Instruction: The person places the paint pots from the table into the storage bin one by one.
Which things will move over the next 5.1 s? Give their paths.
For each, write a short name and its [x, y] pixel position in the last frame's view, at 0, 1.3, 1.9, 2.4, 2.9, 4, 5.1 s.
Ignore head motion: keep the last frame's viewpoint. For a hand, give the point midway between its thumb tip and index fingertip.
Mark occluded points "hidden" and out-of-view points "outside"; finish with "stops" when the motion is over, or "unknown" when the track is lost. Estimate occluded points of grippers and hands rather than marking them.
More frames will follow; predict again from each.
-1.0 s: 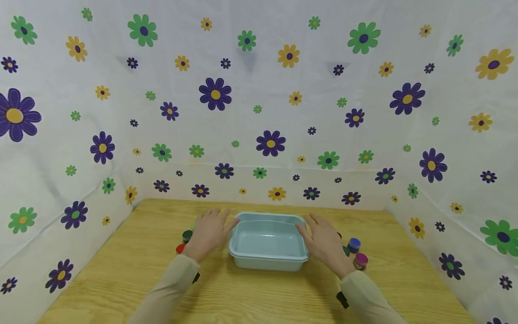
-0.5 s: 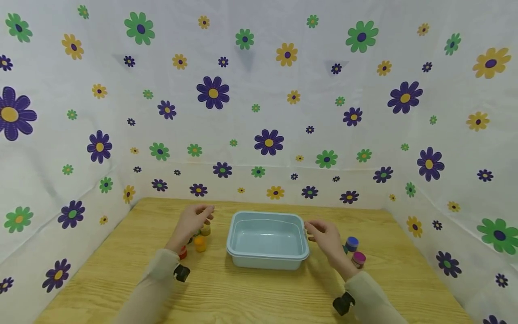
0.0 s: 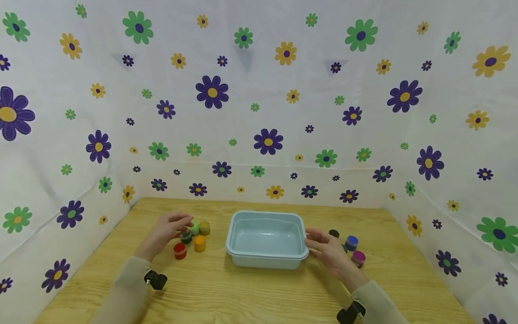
red paint pot: [180, 251] [180, 251] [183, 248] [193, 235] [212, 224] [257, 227] [277, 228]
left hand: [196, 216] [187, 247] [189, 244] [199, 232] [218, 220] [264, 224] [283, 226]

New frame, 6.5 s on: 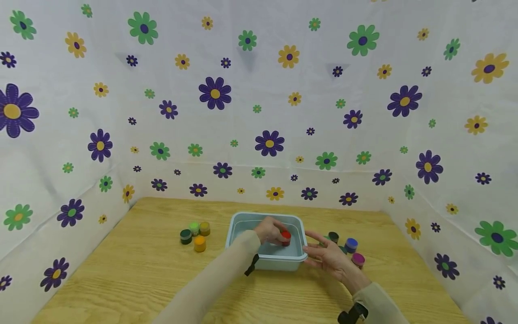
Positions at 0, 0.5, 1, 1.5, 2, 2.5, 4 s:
left hand: [288, 234] [286, 233] [286, 225] [277, 220] [259, 214] [242, 217] [208, 235]

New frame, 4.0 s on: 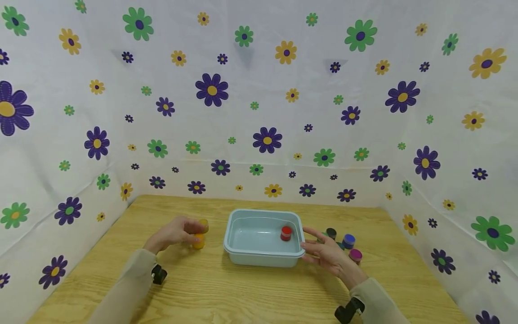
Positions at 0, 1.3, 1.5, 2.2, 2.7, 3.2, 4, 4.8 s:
orange paint pot: [198, 241] [203, 237] [206, 233] [213, 217] [224, 214] [238, 215] [263, 228] [277, 234]
left hand: [206, 232] [210, 233] [213, 229] [220, 213] [231, 211] [245, 213] [268, 225] [281, 231]

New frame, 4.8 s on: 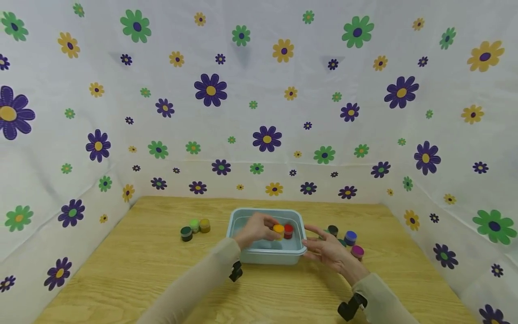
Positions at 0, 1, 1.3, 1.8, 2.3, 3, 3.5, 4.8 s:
orange paint pot: [278, 232] [283, 241] [285, 240] [288, 240] stops
left hand: [282, 230] [286, 238] [286, 238] [286, 237] [287, 237] [288, 234] [284, 225] [241, 217]

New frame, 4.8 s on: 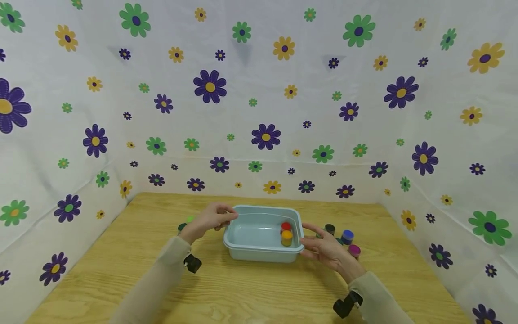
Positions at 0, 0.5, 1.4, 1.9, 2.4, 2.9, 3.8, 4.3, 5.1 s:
dark green paint pot: [182, 228] [182, 228] [182, 228] [184, 231] [184, 231] [184, 231] [186, 227] [197, 217] [222, 212]
left hand: [239, 215] [220, 214] [193, 217] [191, 223] [190, 226] [191, 228] [191, 225] [202, 215] [230, 210]

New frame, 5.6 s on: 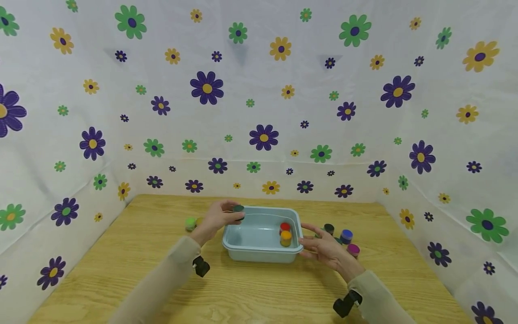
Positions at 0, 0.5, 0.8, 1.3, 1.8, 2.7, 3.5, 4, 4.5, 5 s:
dark green paint pot: [238, 212] [249, 212] [257, 213] [268, 218] [271, 221] [271, 227] stops
left hand: [245, 209] [255, 209] [263, 209] [273, 215] [275, 219] [273, 225] [273, 225] [273, 225] [272, 217] [265, 210]

